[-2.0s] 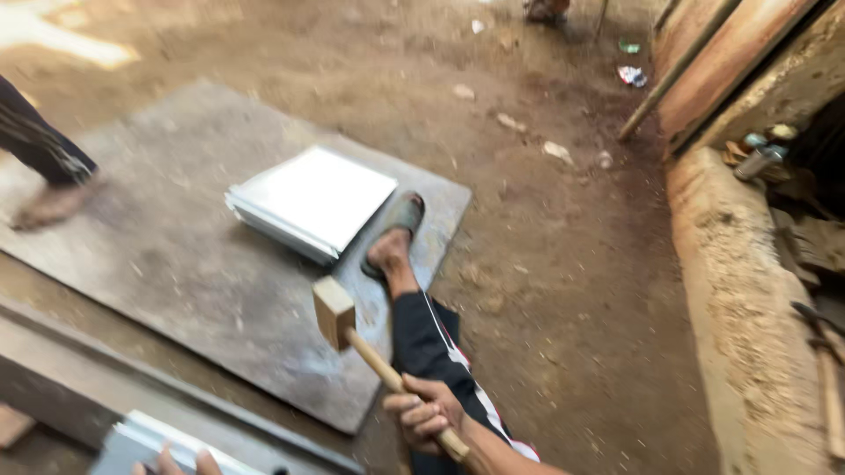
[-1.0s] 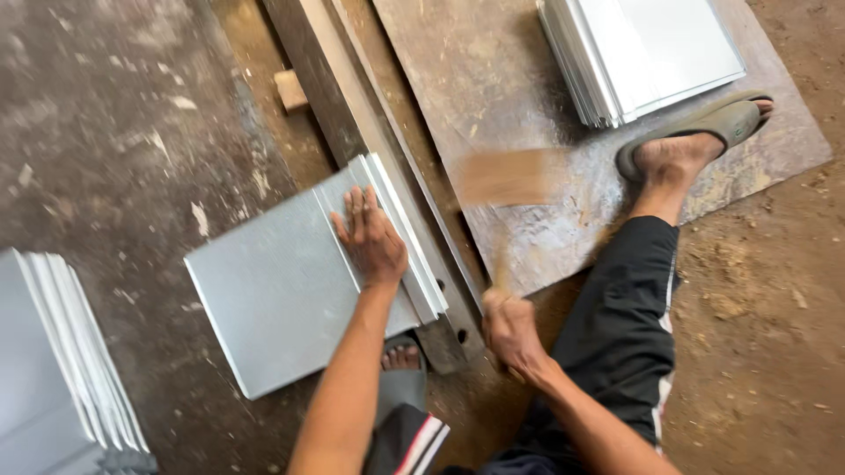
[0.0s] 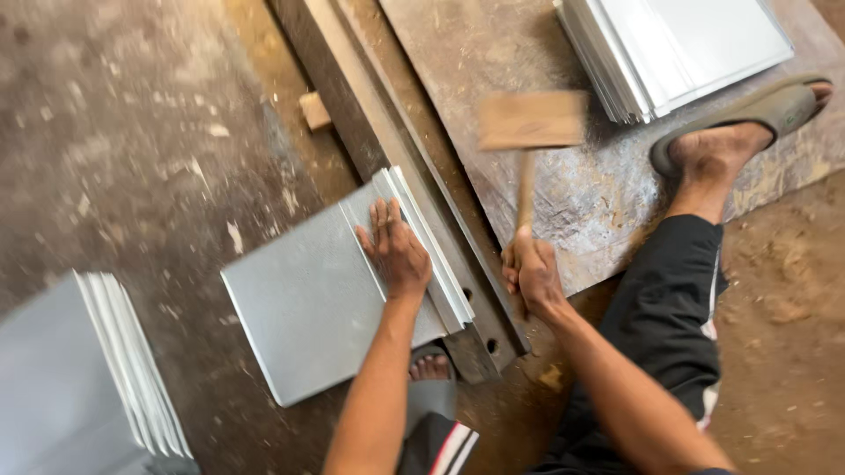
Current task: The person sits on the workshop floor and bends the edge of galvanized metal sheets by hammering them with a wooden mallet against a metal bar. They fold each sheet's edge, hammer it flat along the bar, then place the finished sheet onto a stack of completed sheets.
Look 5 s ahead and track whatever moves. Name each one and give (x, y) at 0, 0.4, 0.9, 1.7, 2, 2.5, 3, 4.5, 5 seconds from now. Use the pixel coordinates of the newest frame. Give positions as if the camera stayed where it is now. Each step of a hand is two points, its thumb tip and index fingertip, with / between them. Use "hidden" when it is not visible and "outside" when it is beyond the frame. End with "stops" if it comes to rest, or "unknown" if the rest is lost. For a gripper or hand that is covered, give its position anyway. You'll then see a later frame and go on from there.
wooden mallet: (529, 142) (465, 161) (486, 169) (496, 256) (527, 260) (541, 282) (532, 279) (560, 253) (560, 253)
galvanized metal sheet: (338, 290) (336, 289) (336, 289) (345, 285) (353, 283) (355, 284) (356, 287) outside outside
left hand: (402, 228)/(389, 200) (403, 227)/(389, 199) (401, 226)/(389, 196) (398, 228)/(387, 198) (399, 227)/(387, 197) (399, 225)/(388, 195) (400, 219)/(390, 192) outside outside
right hand: (512, 239)/(504, 265) (499, 232)/(498, 264) (498, 246)/(497, 273) (532, 332)/(530, 352) (545, 345)/(543, 378) (558, 367)/(552, 399) (551, 358)/(552, 393) (547, 327)/(556, 335) (569, 326)/(573, 331)

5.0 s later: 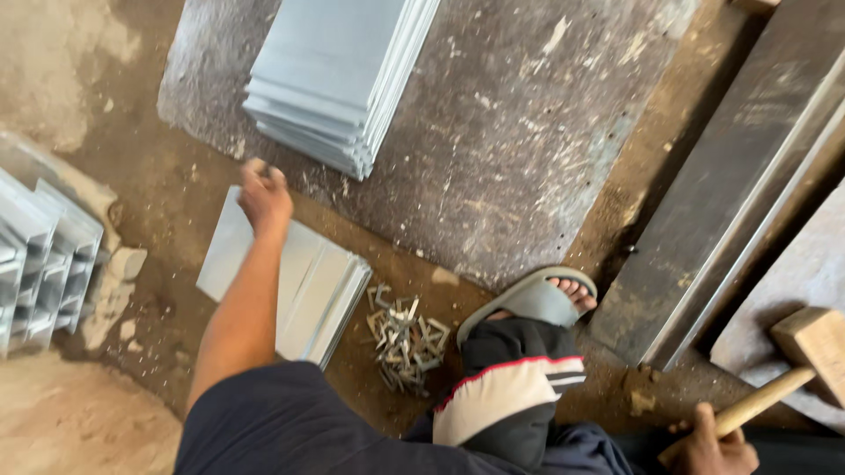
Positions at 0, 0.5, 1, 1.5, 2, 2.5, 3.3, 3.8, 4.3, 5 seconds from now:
wooden mallet: (815, 368) (815, 368) (815, 368) (815, 368) (815, 368) (815, 368) outside outside (779, 317) (713, 333)
galvanized metal sheet: (285, 284) (277, 298) (209, 310) hidden (715, 204) (737, 211) (733, 194) (680, 177) (682, 176) (671, 170)
left hand: (280, 166)/(262, 159) (339, 326)/(332, 307) (244, 305)/(230, 277) (246, 163)/(274, 109) (772, 312)/(793, 302) (552, 255)/(560, 241) (686, 192)/(703, 162) (744, 173)/(764, 128) (720, 177)/(776, 151) (752, 186)/(816, 162)
right hand: (703, 402)/(697, 406) (742, 401)/(770, 392) (741, 372)/(759, 374) (736, 352)/(765, 340) (677, 329)/(714, 307) (719, 310)/(755, 296) (745, 378)/(731, 389) (794, 289)/(756, 306) (708, 405)/(673, 419) (652, 404)/(626, 426)

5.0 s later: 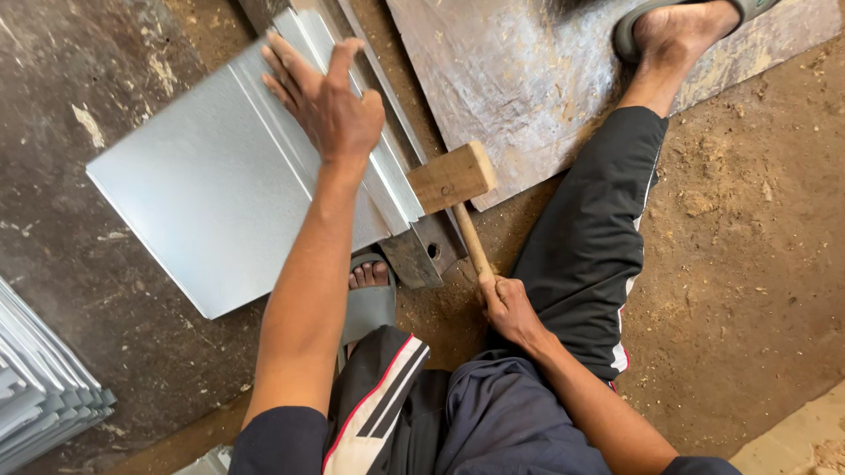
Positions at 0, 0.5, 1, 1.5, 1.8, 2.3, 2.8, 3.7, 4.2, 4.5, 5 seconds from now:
wooden mallet: (454, 195) (467, 193) (611, 201) (482, 206) (469, 193) (445, 165) (446, 165) outside outside outside (394, 5)
galvanized metal sheet: (251, 169) (244, 175) (247, 177) (250, 176) (246, 180) (245, 193) stops
left hand: (351, 88)/(354, 39) (346, 93)/(356, 92) (347, 94)/(351, 86) (350, 86)/(350, 87) (352, 93)/(349, 78) (369, 106)/(366, 102) (363, 109)/(374, 116) (366, 108)/(369, 104) (365, 106)/(366, 102) (364, 111)/(368, 105) (367, 110)/(358, 89)
right hand: (482, 274)/(489, 302) (499, 284)/(487, 289) (525, 295)/(513, 310) (500, 293)/(497, 309) (499, 281)/(493, 301) (476, 242)/(488, 270) (477, 237)/(484, 269) (440, 134)/(446, 164) (447, 132)/(450, 162) (453, 116)/(446, 149) (442, 122)/(451, 165)

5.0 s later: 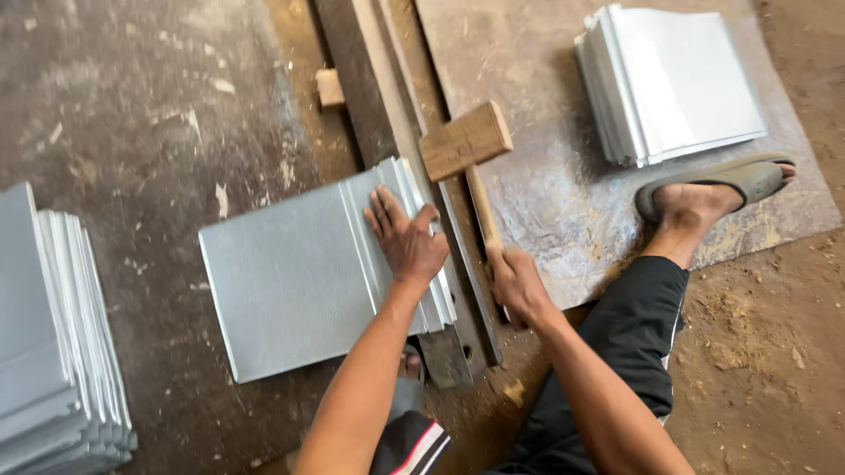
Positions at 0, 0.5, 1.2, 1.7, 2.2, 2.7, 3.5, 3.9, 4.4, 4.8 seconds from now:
wooden mallet: (469, 161) (470, 232) (565, 305) (592, 289) (614, 212) (563, 170) (505, 157) (488, 192) (492, 251) (581, 278)
galvanized metal sheet: (321, 273) (324, 270) (326, 264) (324, 266) (324, 267) (328, 268) (328, 269) (327, 266) (330, 267) (339, 264)
left hand: (433, 227)/(429, 211) (397, 221)/(390, 192) stops
right hand: (492, 245)/(495, 281) (503, 314)/(499, 333) (533, 386)/(517, 403) (542, 368)/(525, 395) (530, 302)/(512, 320) (511, 260)/(497, 286) (490, 235)/(482, 262) (494, 268)/(490, 294) (510, 321)/(503, 354) (528, 358)/(516, 390)

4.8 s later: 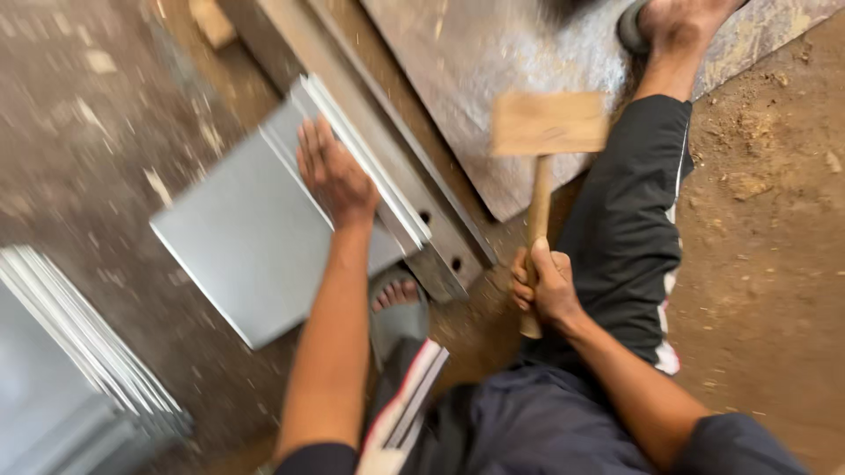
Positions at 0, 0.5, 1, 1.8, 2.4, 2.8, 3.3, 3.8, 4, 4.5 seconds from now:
wooden mallet: (545, 148) (543, 171) (524, 160) (514, 151) stops
galvanized metal sheet: (285, 215) (285, 215) (284, 217) (160, 344) outside outside (25, 376) stops
left hand: (338, 145)/(317, 112) (342, 144)/(316, 114) (384, 161)/(354, 105) (66, 449)/outside outside outside outside outside outside outside
right hand: (520, 249)/(515, 284) (525, 272)/(520, 301) (514, 228)/(515, 259) (509, 232)/(516, 247) (516, 226)/(530, 242) (517, 233)/(532, 246) (533, 219)/(539, 208) (546, 204)/(550, 190) (545, 202)/(547, 189) (532, 196)/(531, 184)

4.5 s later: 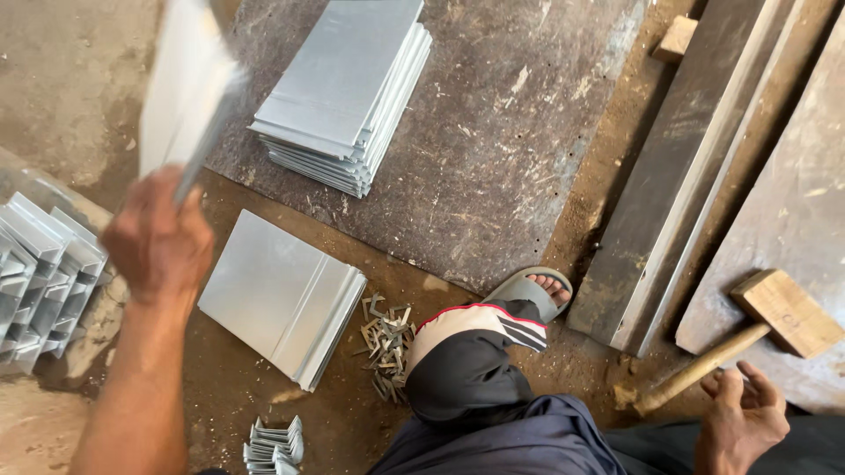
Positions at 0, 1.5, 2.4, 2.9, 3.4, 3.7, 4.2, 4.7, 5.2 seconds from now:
wooden mallet: (774, 323) (774, 323) (774, 323) (773, 334) (779, 190) (811, 189) (721, 334) (689, 327) (701, 337)
galvanized metal sheet: (185, 92) (566, 182) (577, 176) (573, 178) (573, 181) (575, 181) (580, 177) (576, 175) (576, 165)
left hand: (192, 193)/(182, 185) (503, 251)/(503, 241) (672, 118)/(667, 121) (675, 197)/(683, 166) (669, 196)/(683, 161) (668, 196)/(684, 162) (667, 194)/(688, 168) (684, 198)/(720, 177) (686, 180)/(697, 189)
right hand: (731, 370)/(739, 364) (643, 275)/(651, 273) (601, 285)/(624, 290) (683, 375)/(691, 390) (708, 282)/(687, 312) (716, 284)/(690, 315) (652, 405)/(634, 398) (637, 401)/(623, 416) (644, 401)/(635, 401)

